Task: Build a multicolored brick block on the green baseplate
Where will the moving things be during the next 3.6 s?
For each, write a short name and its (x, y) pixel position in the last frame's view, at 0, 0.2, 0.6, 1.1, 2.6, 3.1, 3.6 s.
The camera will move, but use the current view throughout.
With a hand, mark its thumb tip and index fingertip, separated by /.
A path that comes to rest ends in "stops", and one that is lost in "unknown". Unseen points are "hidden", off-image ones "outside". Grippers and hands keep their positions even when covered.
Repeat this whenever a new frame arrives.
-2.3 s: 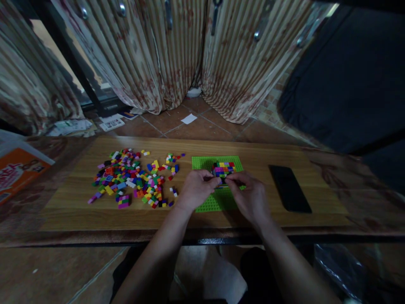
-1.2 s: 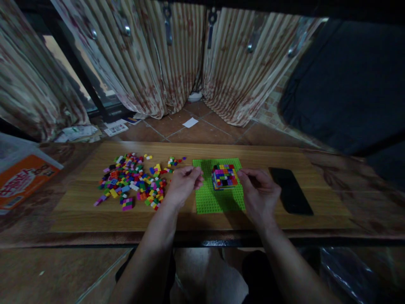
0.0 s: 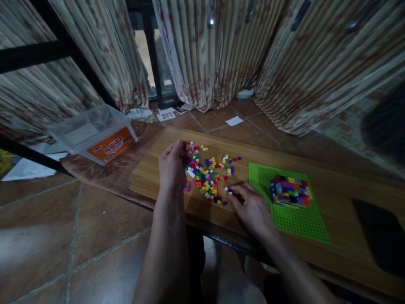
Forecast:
small orange brick: hidden hidden hidden (209, 172) (316, 199) (322, 200) (316, 200)
left hand: (184, 139)/(187, 145) (178, 139)/(181, 145) (179, 140)/(182, 144) (190, 138)/(190, 143) (294, 191)/(279, 185) (288, 190)/(277, 182) (280, 174)/(269, 175)
right hand: (231, 194)/(228, 191) (228, 188)/(225, 181) (199, 186)/(196, 183) (209, 175)/(206, 174) (330, 192)/(317, 187) (335, 193)/(319, 189) (324, 195)/(311, 188)

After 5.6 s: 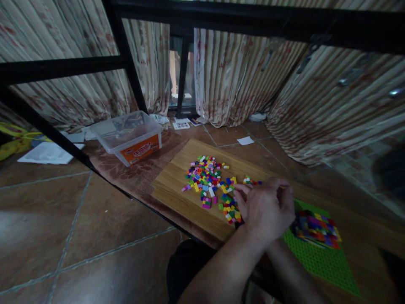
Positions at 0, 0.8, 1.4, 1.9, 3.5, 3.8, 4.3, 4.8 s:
small blue brick: hidden hidden (376, 245) (378, 249) (337, 234) (337, 234) (331, 234) (333, 233)
left hand: (289, 191)/(293, 187) (284, 180)/(285, 179) (310, 213)/(308, 211) (317, 221)/(315, 217) unknown

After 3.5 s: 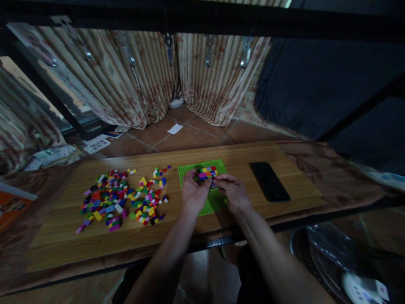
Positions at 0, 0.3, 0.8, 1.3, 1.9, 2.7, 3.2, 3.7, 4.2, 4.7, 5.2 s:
small blue brick: (215, 180) (214, 180) (214, 181) (213, 180) (205, 188) hidden hidden hidden hidden hidden hidden
long yellow brick: hidden hidden hidden hidden hidden (121, 192) (142, 187) (163, 183) (183, 178) (208, 180) (230, 178)

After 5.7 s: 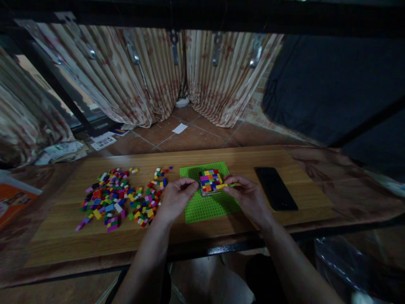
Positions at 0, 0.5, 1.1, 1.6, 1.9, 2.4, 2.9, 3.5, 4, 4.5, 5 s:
left hand: (198, 184)/(198, 188) (204, 185)/(203, 189) (208, 186)/(210, 188) (215, 190)/(218, 196) (215, 191)/(218, 194) (213, 186)/(216, 184) (218, 188)/(219, 195) (203, 178)/(200, 184) (205, 177)/(203, 184) (205, 178)/(202, 187) (206, 180)/(206, 189)
right hand: (224, 188)/(226, 186) (219, 189)/(221, 185) (218, 189)/(220, 186) (217, 188)/(218, 186) (219, 188)/(220, 183) (224, 186)/(221, 182) (220, 189)/(215, 187) (223, 186)/(223, 187) (223, 185)/(219, 185) stops

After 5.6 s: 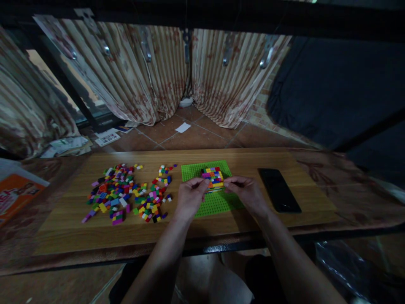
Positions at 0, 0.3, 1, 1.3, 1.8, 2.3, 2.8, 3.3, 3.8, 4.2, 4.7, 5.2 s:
small green brick: hidden hidden hidden hidden hidden hidden hidden hidden (175, 182) (206, 172) (232, 171) (223, 177)
pink brick: hidden hidden hidden hidden (150, 198) (150, 198) (153, 199) (153, 190) (154, 188) (165, 187) (173, 182) (175, 182)
left hand: (211, 180)/(211, 186) (198, 177)/(201, 183) (140, 195)/(149, 195) (137, 198)/(146, 193) (137, 196)/(146, 193) (140, 202)/(151, 196) (148, 201)/(152, 197) (155, 192)/(159, 194) (156, 191)/(162, 188) (167, 189)/(171, 190) (177, 185)/(179, 185) (178, 185)/(181, 184)
right hand: (223, 184)/(224, 183) (238, 174)/(239, 174) (174, 205)/(170, 206) (167, 200)/(162, 200) (159, 197)/(155, 193) (158, 200)/(156, 196) (157, 200)/(154, 199) (158, 191)/(157, 191) (175, 183)/(175, 177) (207, 176)/(206, 167) (233, 171)/(234, 169) (223, 179)/(224, 177)

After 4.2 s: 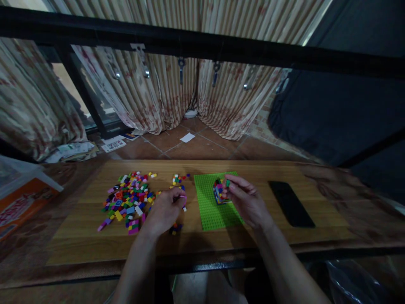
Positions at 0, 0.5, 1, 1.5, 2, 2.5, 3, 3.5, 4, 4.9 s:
small green brick: (228, 183) (250, 183) (240, 189) (239, 190) (239, 189) (240, 189) (238, 190) (239, 190) (237, 190) hidden
pink brick: (182, 197) (191, 192) (192, 192) (192, 192) (192, 193) (192, 193) (191, 194) (192, 194) (195, 194) (207, 195)
left hand: (185, 199)/(188, 200) (196, 195)/(196, 195) (196, 194)/(197, 194) (195, 194)/(196, 196) (195, 194)/(196, 194) (194, 194)/(196, 195) (194, 194)/(196, 196) (194, 194)/(195, 195) (199, 196)/(201, 197) (208, 198)/(212, 191)
right hand: (230, 187)/(227, 178) (251, 182)/(252, 181) (240, 191)/(240, 189) (240, 192)/(240, 190) (240, 192)/(241, 190) (241, 191)/(242, 190) (239, 192)/(241, 191) (242, 187)/(241, 188) (237, 188)/(238, 190) (246, 181)/(245, 185)

